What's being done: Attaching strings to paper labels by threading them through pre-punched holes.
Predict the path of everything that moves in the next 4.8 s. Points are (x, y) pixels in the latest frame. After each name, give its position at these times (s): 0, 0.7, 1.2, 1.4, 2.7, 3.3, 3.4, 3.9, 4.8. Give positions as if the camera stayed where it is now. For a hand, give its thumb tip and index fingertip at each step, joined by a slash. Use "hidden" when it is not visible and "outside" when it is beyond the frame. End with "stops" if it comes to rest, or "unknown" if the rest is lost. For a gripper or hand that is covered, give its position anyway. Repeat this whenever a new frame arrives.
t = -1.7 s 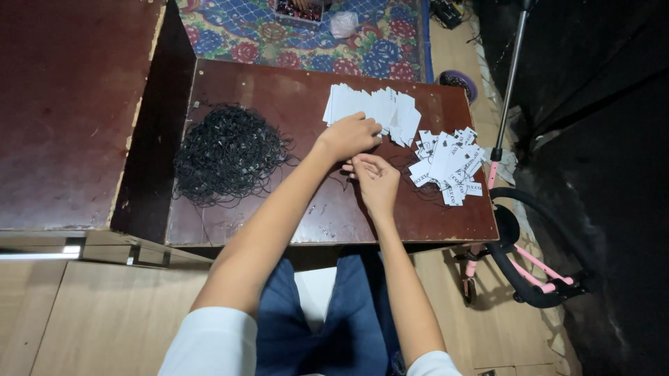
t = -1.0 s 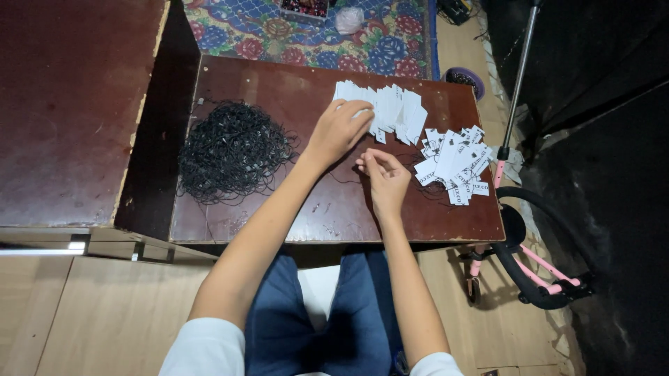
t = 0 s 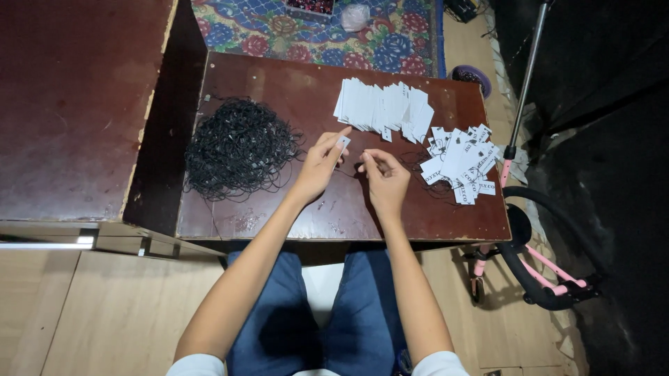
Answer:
white printed paper label: (340, 149) (347, 171) (345, 175) (346, 178) (344, 172) (344, 168) (344, 168) (345, 165) (358, 151)
thin black string: (350, 174) (357, 169) (356, 166) (356, 162) (352, 157) (333, 144) (330, 144) (319, 146) (310, 149)
left hand: (340, 144)/(349, 129) (351, 151)/(360, 145) (355, 156)/(361, 153) (358, 161)/(361, 150) (340, 144)/(344, 140) (306, 118)/(308, 114) (296, 113)/(298, 109) (292, 115)/(293, 114) (282, 125)/(283, 123)
right hand: (365, 156)/(366, 149) (359, 157)/(361, 152) (358, 160)/(361, 155) (360, 161)/(361, 155) (365, 159)/(366, 159) (369, 160)/(368, 161) (369, 159)/(369, 160) (372, 159)/(370, 160) (385, 153)/(384, 154)

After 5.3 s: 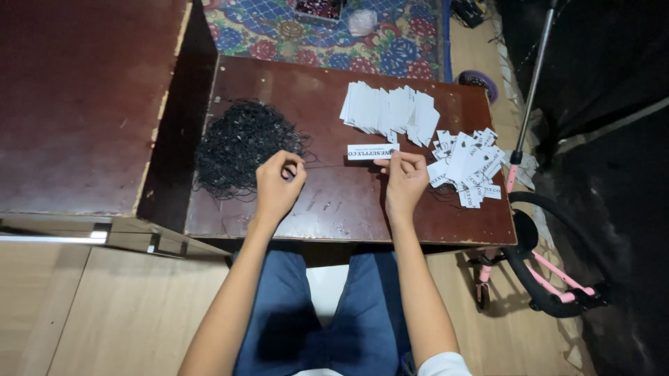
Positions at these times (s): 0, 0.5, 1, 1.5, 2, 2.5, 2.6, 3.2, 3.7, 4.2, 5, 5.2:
white printed paper label: (372, 151) (389, 161) (453, 194) (462, 171) (459, 163) stops
thin black string: (326, 166) (353, 162) (413, 163) (415, 164) (414, 162) (414, 162) (414, 162) hidden hidden hidden hidden hidden
thin black string: hidden hidden hidden (317, 162) (315, 161) (313, 161) (313, 161) (330, 152) (344, 146) (347, 145) (335, 166) (345, 166)
left hand: (299, 167)/(301, 165) (303, 168)/(304, 163) (303, 169)/(312, 154) (307, 169)/(312, 166) (308, 166)/(311, 160) (303, 168)/(305, 155) (305, 170)/(306, 155) (306, 167)/(308, 165) (307, 166)/(310, 160) (307, 159)/(309, 159) (336, 179)/(336, 150) (342, 171)/(345, 156)
right hand: (395, 153)/(398, 155) (408, 154)/(410, 147) (478, 176)/(477, 171) (476, 154)/(473, 154) (479, 147)/(474, 143) (323, 168)/(325, 160) (322, 167)/(322, 162) (356, 148)/(355, 146) (400, 124)/(397, 127) (406, 125)/(401, 125) (354, 150)/(349, 150) (356, 155)/(351, 154)

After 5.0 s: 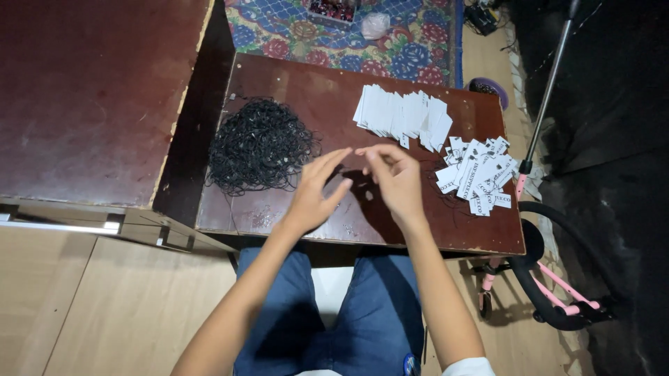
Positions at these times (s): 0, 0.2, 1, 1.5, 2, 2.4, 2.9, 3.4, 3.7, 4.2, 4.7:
white printed paper label: hidden hidden hidden hidden hidden hidden (395, 124) (350, 158) (345, 182) (349, 191) (349, 194)
thin black string: (350, 167) (359, 167) (364, 181) (369, 197) (365, 199) (364, 197) (365, 197) (361, 198) (356, 196) (361, 193) (366, 190)
left hand: (350, 180)/(351, 151) (356, 172)/(360, 157) (361, 184)/(365, 181) (359, 168)/(364, 167) (393, 146)/(403, 143) (401, 145)/(404, 143) (399, 117)/(407, 111) (353, 136)/(365, 130) (357, 168)/(351, 148) (364, 176)/(364, 163) (364, 180)/(367, 168)
right hand: (370, 151)/(365, 152) (371, 157)/(366, 155) (366, 176)/(361, 172) (388, 179)/(388, 176) (384, 186)/(387, 180) (380, 188)/(388, 182) (389, 183)/(392, 177) (385, 182)/(384, 176) (369, 177)/(367, 171) (368, 179)/(365, 173) (369, 182)/(365, 177)

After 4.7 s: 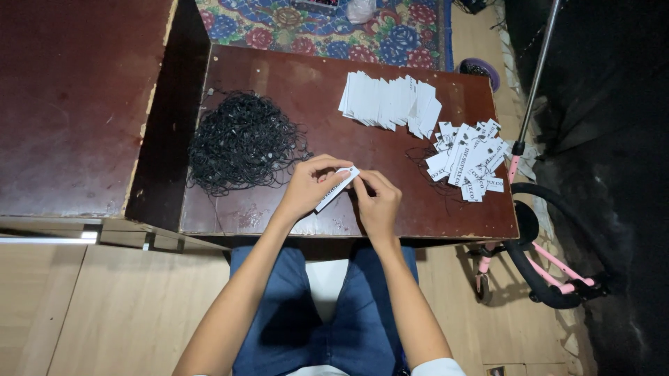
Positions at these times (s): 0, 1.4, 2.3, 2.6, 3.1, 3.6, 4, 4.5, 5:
white printed paper label: (336, 190) (326, 193) (374, 152) (392, 150) (361, 190) (375, 173) (410, 159) (428, 178) (471, 174)
thin black string: (352, 185) (344, 176) (334, 165) (337, 163) (337, 164) (331, 158) (366, 176) (411, 157) (419, 156)
left hand: (350, 175)/(352, 163) (332, 157)/(337, 157) (292, 136)/(297, 134) (283, 133)/(288, 133) (282, 134)/(287, 134) (294, 135)/(297, 137) (348, 183)/(348, 183) (347, 178)/(347, 184) (343, 173)/(344, 181)
right hand: (355, 177)/(351, 172) (348, 183)/(351, 180) (376, 174)/(374, 173) (390, 173)/(387, 172) (390, 184)/(391, 181) (401, 169)/(406, 161) (443, 147)/(439, 147) (449, 153)/(452, 152) (482, 149)/(488, 145)

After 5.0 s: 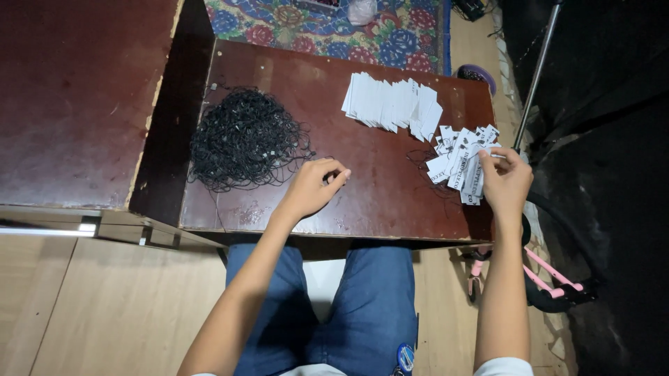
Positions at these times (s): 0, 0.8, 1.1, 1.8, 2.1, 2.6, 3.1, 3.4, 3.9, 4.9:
thin black string: hidden hidden hidden (286, 105) (307, 104) (302, 112) (320, 126) (333, 124) (338, 134) (347, 151)
left hand: (347, 173)/(348, 181) (339, 160)/(344, 151) (295, 127)/(292, 109) (283, 99)/(285, 98) (310, 93)/(311, 95) (300, 99)/(302, 100) (281, 117)/(287, 108) (317, 137)/(323, 131) (307, 139)/(315, 132) (346, 160)/(352, 146)
right hand: (483, 154)/(488, 150) (458, 132)/(459, 124) (424, 129)/(432, 114) (421, 130)/(424, 123) (401, 125)/(404, 117) (301, 119)/(301, 110) (342, 113)/(340, 110) (348, 111)/(345, 108) (369, 123)/(366, 124) (346, 160)/(346, 152)

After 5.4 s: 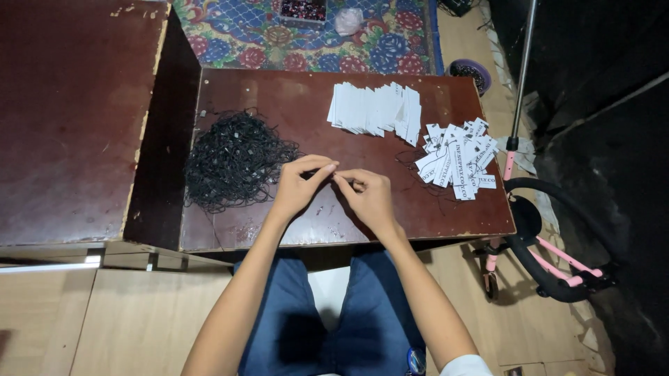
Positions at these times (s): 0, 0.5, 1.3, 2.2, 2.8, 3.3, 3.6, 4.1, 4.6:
white printed paper label: hidden hidden hidden (393, 108) (337, 188) (340, 195) (340, 199) (328, 189) (333, 166)
thin black string: (334, 174) (340, 179) (352, 189) (358, 183) (350, 178) (348, 178) (347, 177) (345, 177) (335, 183)
left hand: (334, 165)/(338, 164) (344, 184)/(346, 184) (384, 140)/(391, 133) (396, 102)/(400, 96) (339, 170)/(340, 160) (338, 173)/(347, 167) (342, 177)/(348, 171) (342, 180)/(348, 176) (319, 166)/(328, 156)
right hand: (337, 179)/(333, 171) (343, 180)/(341, 172) (361, 174)/(365, 174) (364, 171)/(370, 168) (353, 175)/(354, 170) (350, 179)/(350, 175) (351, 181)/(349, 177) (344, 181)/(347, 166) (347, 181)/(349, 178)

